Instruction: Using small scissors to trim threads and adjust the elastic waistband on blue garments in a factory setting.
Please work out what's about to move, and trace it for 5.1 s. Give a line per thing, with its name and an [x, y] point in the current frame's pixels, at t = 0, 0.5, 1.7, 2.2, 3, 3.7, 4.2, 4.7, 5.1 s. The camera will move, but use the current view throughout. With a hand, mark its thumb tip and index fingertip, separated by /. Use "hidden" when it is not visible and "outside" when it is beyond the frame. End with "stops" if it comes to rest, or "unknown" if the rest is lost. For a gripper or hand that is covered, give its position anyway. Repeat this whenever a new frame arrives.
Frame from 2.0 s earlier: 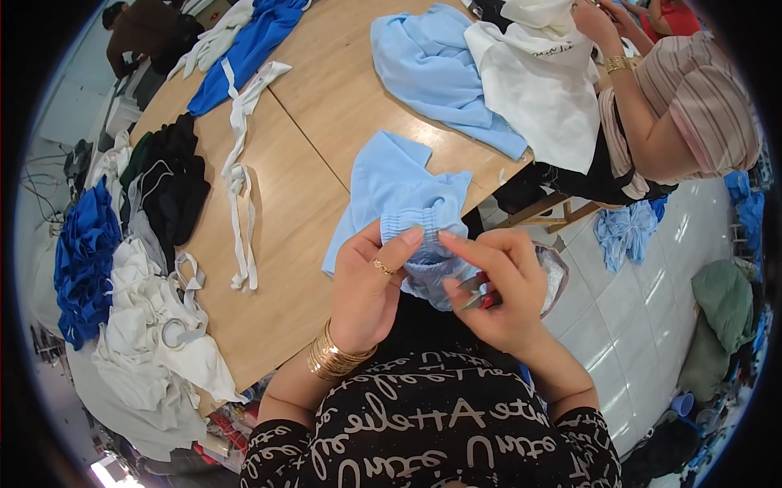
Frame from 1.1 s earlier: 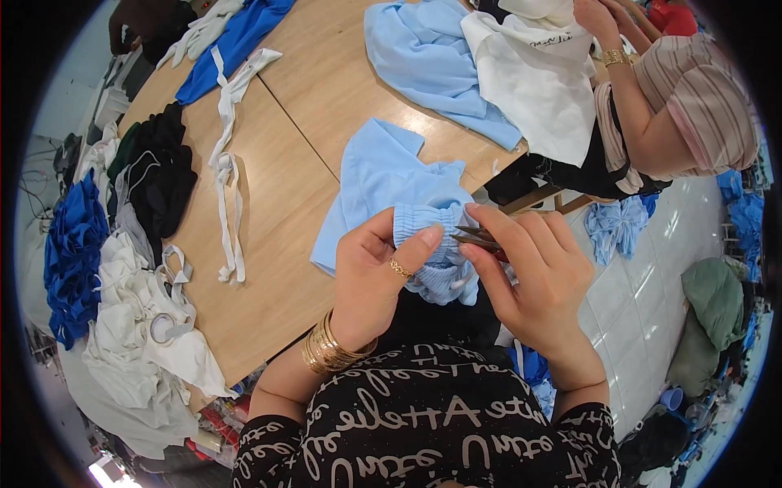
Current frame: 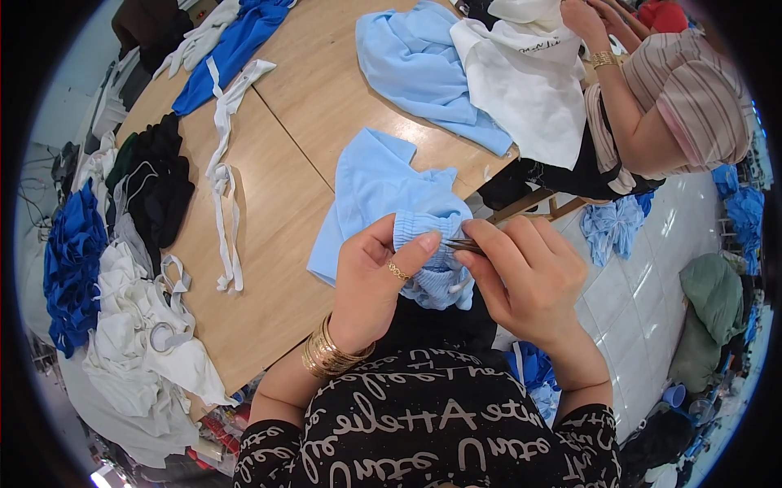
light blue elastic-waist shorts: [396, 210] [394, 210] [401, 220] [419, 220] [436, 245] [440, 263] [418, 243] [414, 226] [419, 224]
small red-handled thread snips: [470, 245] [472, 242] [522, 229] [516, 228] [533, 161] [549, 179] [492, 334] [480, 263] [474, 259]
left hand: [428, 235]/[434, 225] [433, 236]/[437, 225] [448, 272]/[440, 220] [421, 253]/[424, 202] [390, 212]/[409, 218] [457, 258]/[450, 226] [393, 243]/[409, 212] [409, 270]/[429, 246] [417, 268]/[437, 246]
right hand: [469, 252]/[479, 229] [468, 250]/[482, 230] [471, 235]/[482, 205] [472, 231]/[471, 221] [485, 186]/[477, 190] [502, 204]/[489, 200] [485, 286]/[473, 260] [458, 284]/[478, 249] [465, 267]/[490, 252]

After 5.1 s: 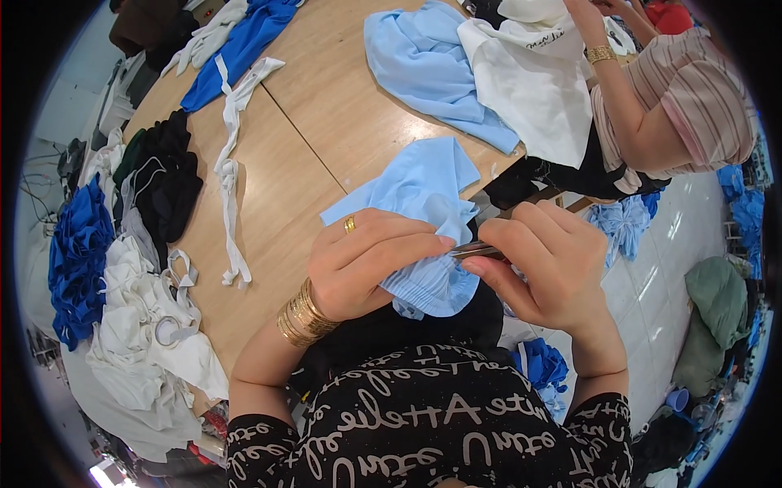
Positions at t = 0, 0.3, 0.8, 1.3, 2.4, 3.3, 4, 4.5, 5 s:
left hand: [425, 260]/[445, 237] [428, 259]/[451, 236] [432, 260]/[455, 240] [442, 268]/[459, 244] [443, 265]/[464, 242] [436, 246]/[427, 220] [435, 244]/[429, 219] [440, 250]/[433, 221] unknown
right hand: [473, 259]/[497, 244] [479, 255]/[507, 246] [480, 256]/[508, 248] [477, 268]/[502, 246] [477, 266]/[502, 253] [470, 245]/[492, 236] [474, 241]/[500, 237] [471, 248]/[491, 231] [472, 249]/[491, 235]

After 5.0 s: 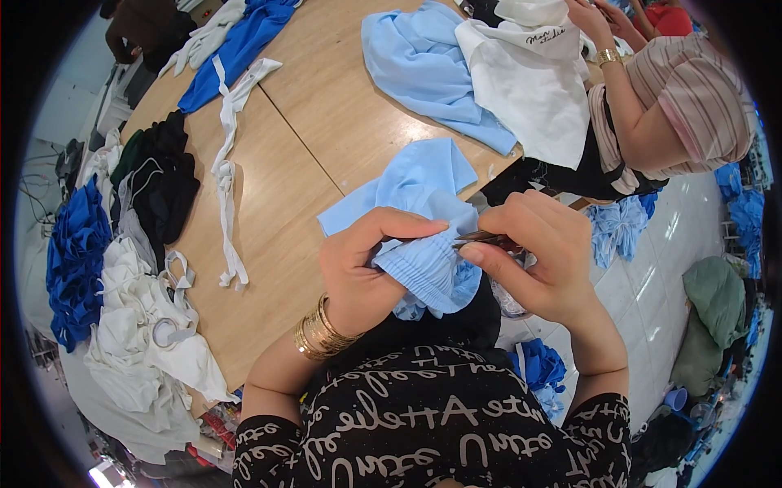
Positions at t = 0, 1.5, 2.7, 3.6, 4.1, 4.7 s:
light blue elastic-waist shorts: hidden [426, 219] [421, 229] [416, 226] [415, 222] [428, 236]
small red-handled thread snips: [487, 240] [504, 256] [521, 245] [513, 196] [517, 193] [530, 233]
right hand: [469, 250]/[489, 236] [458, 274]/[493, 250] [462, 261]/[479, 223] [464, 208]/[467, 213] [464, 202]/[470, 207] [492, 258]/[491, 259]

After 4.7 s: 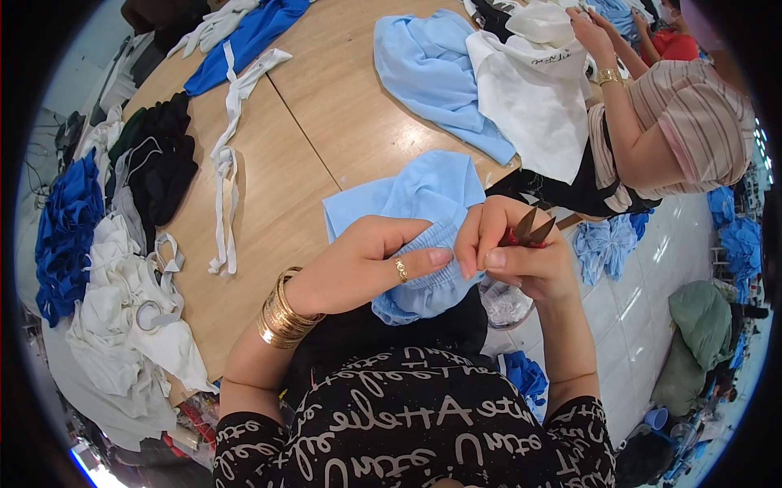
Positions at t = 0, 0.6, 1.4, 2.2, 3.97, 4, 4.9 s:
light blue elastic-waist shorts: [428, 232] [428, 234] [425, 255] [438, 255] stops
small red-handled thread snips: [528, 234] [526, 235] [522, 234] [474, 355] [486, 265] [486, 267] [473, 275]
left hand: [444, 252]/[436, 262] [441, 265]/[433, 262] [402, 285]/[395, 266] [394, 273]/[393, 242] [436, 265]/[437, 250] [435, 265]/[436, 250] [434, 271]/[430, 263]
right hand: [490, 256]/[488, 258] [498, 249]/[497, 253] [475, 259]/[487, 240] [469, 303]/[467, 298] [481, 276]/[493, 248] [480, 279]/[491, 252] [475, 287]/[481, 266]

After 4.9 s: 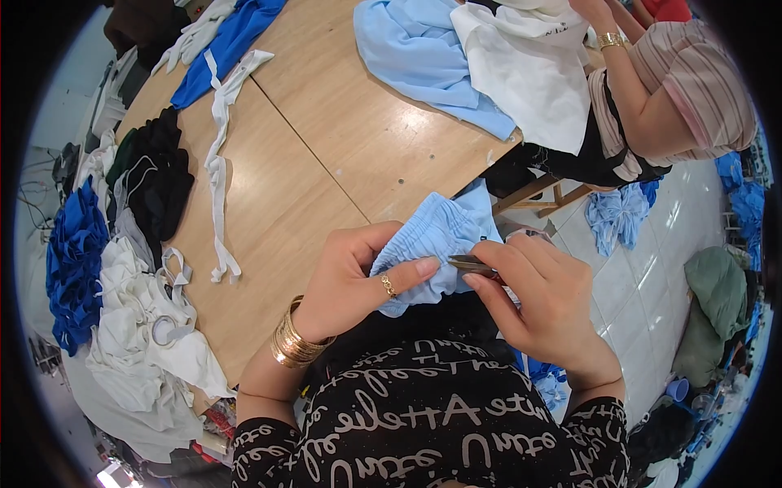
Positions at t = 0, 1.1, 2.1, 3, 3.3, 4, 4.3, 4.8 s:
light blue elastic-waist shorts: [440, 246] [436, 246] [440, 253] [468, 260] [475, 265] [475, 274] [476, 272] [474, 256]
small red-handled thread snips: [477, 266] [475, 260] [527, 272] [473, 253] [460, 266] [485, 267] [457, 283] [464, 284]
left hand: [434, 265]/[431, 255] [430, 263]/[431, 248] [429, 269]/[430, 257] [401, 269]/[398, 259] [408, 277]/[407, 267] [404, 277]/[401, 272] [408, 273]/[413, 263] [417, 271]/[420, 262]
right hand: [480, 278]/[484, 256] [470, 275]/[479, 255] [474, 270]/[477, 236] [464, 278]/[467, 271] [448, 295]/[459, 283] [458, 298]/[474, 284] [437, 303]/[451, 288] [454, 302]/[464, 286]

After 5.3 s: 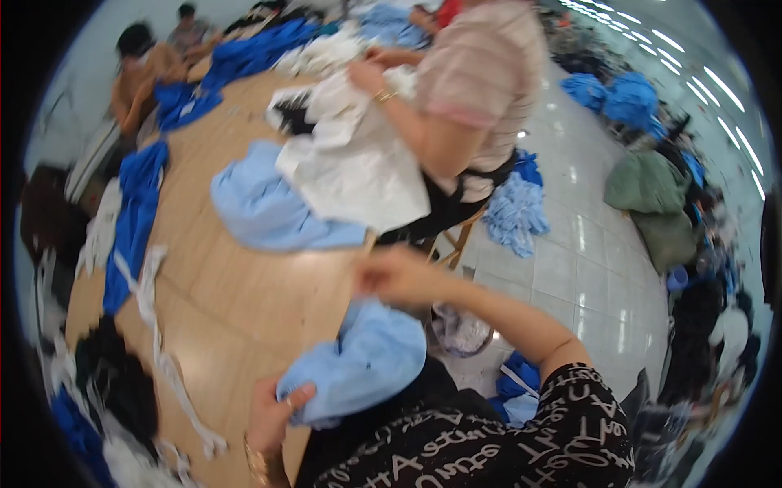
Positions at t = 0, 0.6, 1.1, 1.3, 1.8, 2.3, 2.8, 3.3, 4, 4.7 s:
light blue elastic-waist shorts: [358, 366] [331, 381] [339, 373] [338, 372] [323, 373] [332, 375] [329, 375] [328, 371] [328, 375] [324, 378]
small red-handled thread snips: [359, 359] [356, 343] [372, 325] [365, 331] [374, 409] [373, 376] [359, 388] [350, 392] [373, 390] [362, 374]
left hand: [319, 386]/[322, 379] [324, 396]/[327, 382] [322, 393]/[322, 388] [331, 395]/[329, 383] [314, 378]/[294, 367] [326, 390]/[304, 386] [328, 392]/[303, 396] [334, 392]/[306, 395] [333, 389]/[309, 393] [329, 387]/[304, 389]
right hand: [367, 290]/[361, 288] [362, 388]/[353, 365] [372, 372]/[374, 351] [361, 370]/[365, 352] [356, 397]/[334, 382] [352, 383]/[339, 379] [348, 393]/[350, 404] [336, 403]/[351, 406] [346, 354]/[343, 369] [354, 377]/[338, 371]

